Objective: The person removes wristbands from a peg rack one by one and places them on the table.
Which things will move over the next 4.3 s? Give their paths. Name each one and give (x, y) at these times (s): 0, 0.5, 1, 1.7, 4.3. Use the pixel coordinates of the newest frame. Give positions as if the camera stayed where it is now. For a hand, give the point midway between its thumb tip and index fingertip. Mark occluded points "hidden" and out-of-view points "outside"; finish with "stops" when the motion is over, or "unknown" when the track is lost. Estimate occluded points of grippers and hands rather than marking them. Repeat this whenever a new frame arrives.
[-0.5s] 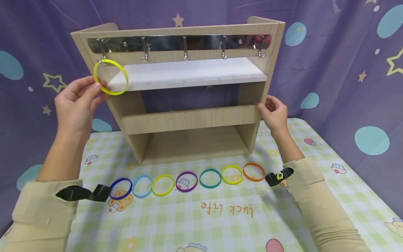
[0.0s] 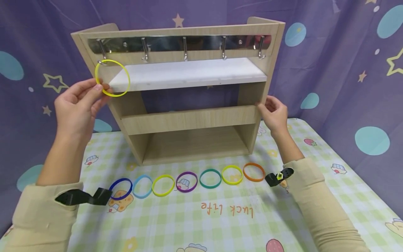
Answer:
yellow wristband: (113, 78) (111, 78) (107, 74) (100, 82) (101, 170)
left hand: (98, 83) (95, 84) (88, 77) (78, 85) (89, 167)

